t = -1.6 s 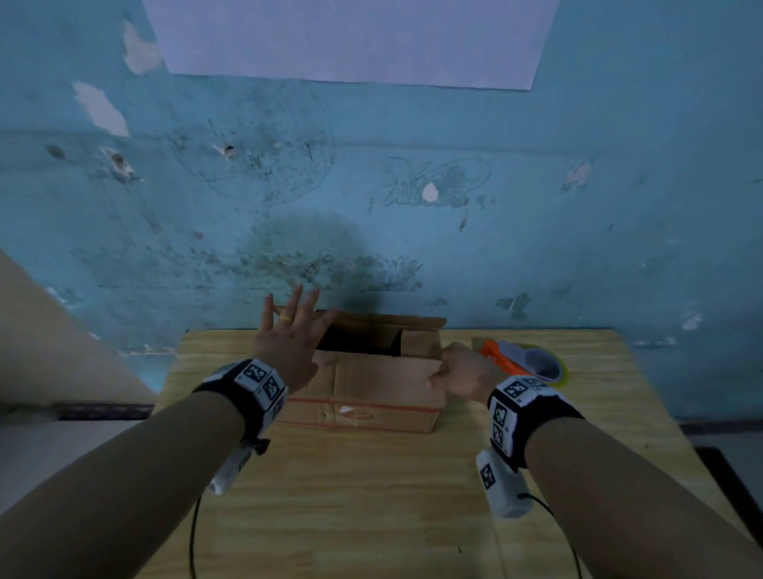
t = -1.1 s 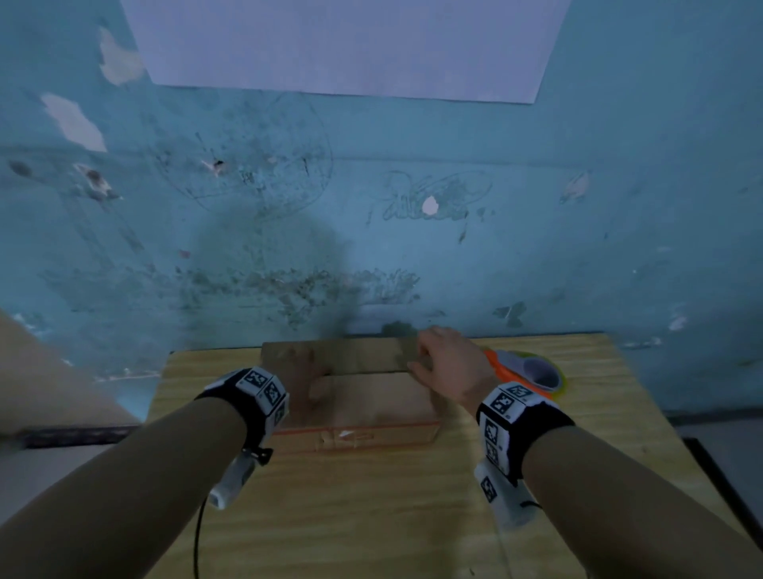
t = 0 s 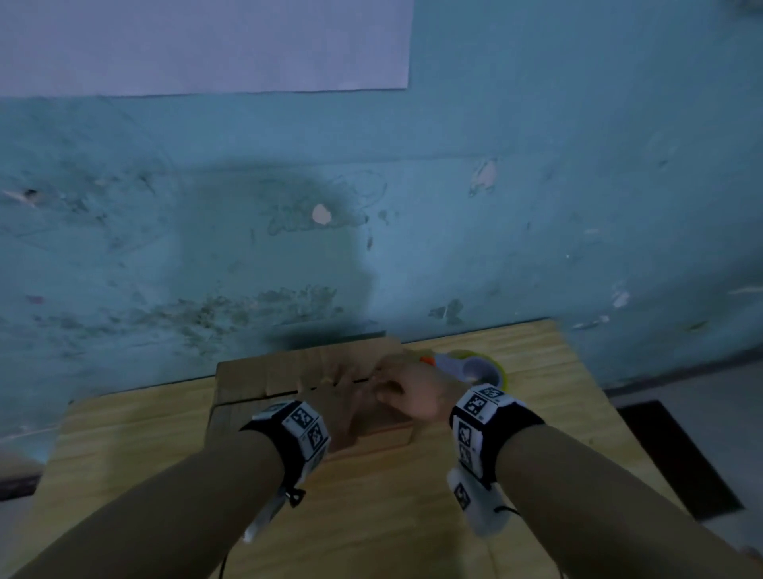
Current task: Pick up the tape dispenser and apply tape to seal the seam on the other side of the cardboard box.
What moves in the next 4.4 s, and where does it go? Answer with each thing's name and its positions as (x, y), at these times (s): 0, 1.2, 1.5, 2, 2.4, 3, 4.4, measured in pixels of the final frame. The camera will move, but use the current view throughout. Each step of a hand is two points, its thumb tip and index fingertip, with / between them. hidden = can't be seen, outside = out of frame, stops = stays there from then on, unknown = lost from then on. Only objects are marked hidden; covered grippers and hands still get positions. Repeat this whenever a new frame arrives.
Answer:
brown cardboard box: (312, 401) (323, 389) (309, 392) (298, 403) (276, 420) (283, 403) (283, 403)
orange tape dispenser: (467, 369) (450, 369) (437, 336) (292, 323) (235, 369) (275, 364) (276, 361)
left hand: (355, 438)/(375, 377) (375, 410)/(385, 357) (343, 418)/(362, 360) (211, 468)/(245, 391) (194, 486)/(209, 418) (172, 424)/(199, 385) (205, 381)/(207, 382)
right hand: (379, 393)/(371, 382) (442, 357)/(442, 357) (425, 311)/(436, 324) (282, 310)/(295, 324) (194, 335)/(233, 365) (229, 338)/(265, 354) (239, 330)/(267, 351)

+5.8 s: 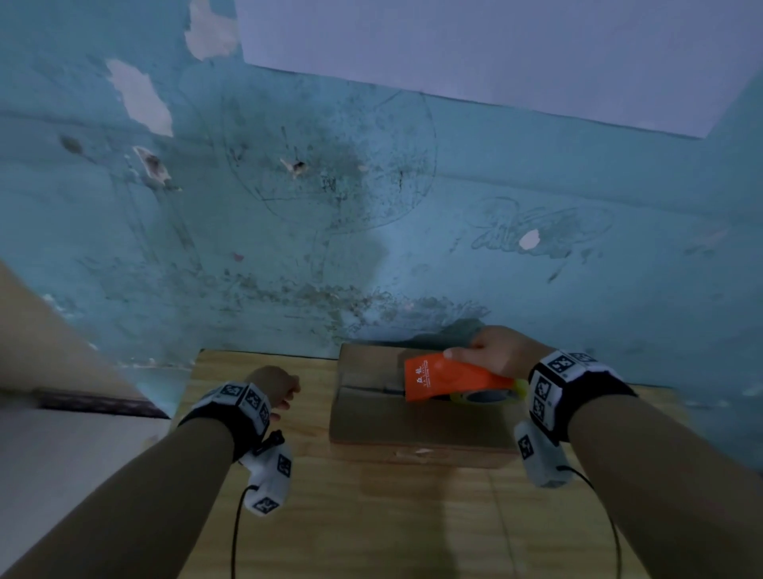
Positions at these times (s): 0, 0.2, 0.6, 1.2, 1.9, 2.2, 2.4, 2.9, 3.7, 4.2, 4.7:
brown cardboard box: (420, 409) (420, 409) (420, 409) (420, 409) (420, 409) (420, 409) (421, 408) (424, 412) (445, 412) (457, 410) (458, 408)
orange tape dispenser: (460, 377) (458, 378) (456, 378) (453, 377) (451, 380) (452, 384) (453, 383) (456, 389) (518, 379) (594, 382) (596, 389)
left hand: (297, 380)/(297, 395) (301, 386)/(303, 397) (323, 393)/(322, 405) (326, 392)/(325, 407) (331, 387)/(317, 406) (315, 387)/(288, 398) (336, 353)/(340, 386) (398, 460)/(396, 364) (394, 444)/(402, 351) (439, 448)/(444, 351) (494, 449)/(489, 359)
right hand: (442, 350)/(469, 370) (441, 349)/(475, 371) (438, 350)/(465, 369) (434, 349)/(472, 367) (430, 353)/(465, 374) (432, 355)/(466, 373) (431, 353)/(468, 370) (435, 360)/(463, 375) (492, 359)/(502, 365) (562, 353)/(590, 378) (570, 367)/(588, 383)

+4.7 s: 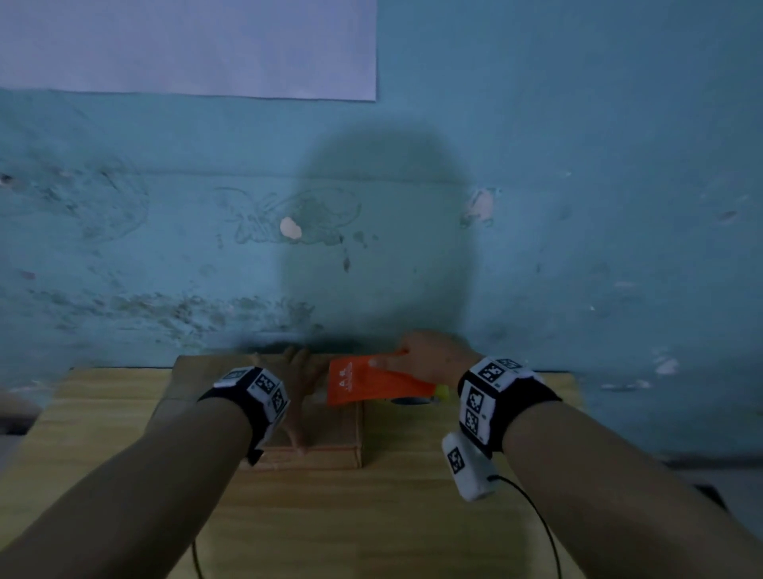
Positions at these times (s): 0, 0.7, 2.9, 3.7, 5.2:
brown cardboard box: (265, 409) (273, 409) (275, 405) (266, 409) (236, 389)
orange tape dispenser: (384, 380) (456, 381) (454, 404) (439, 416) (439, 416)
left hand: (301, 451)/(327, 356) (299, 453)/(327, 357) (304, 452)/(326, 361) (314, 363)/(286, 327) (163, 344)/(173, 372)
right hand: (368, 359)/(404, 374) (439, 363)/(455, 366) (434, 386)/(442, 371) (382, 368)/(400, 377) (307, 344)/(345, 356)

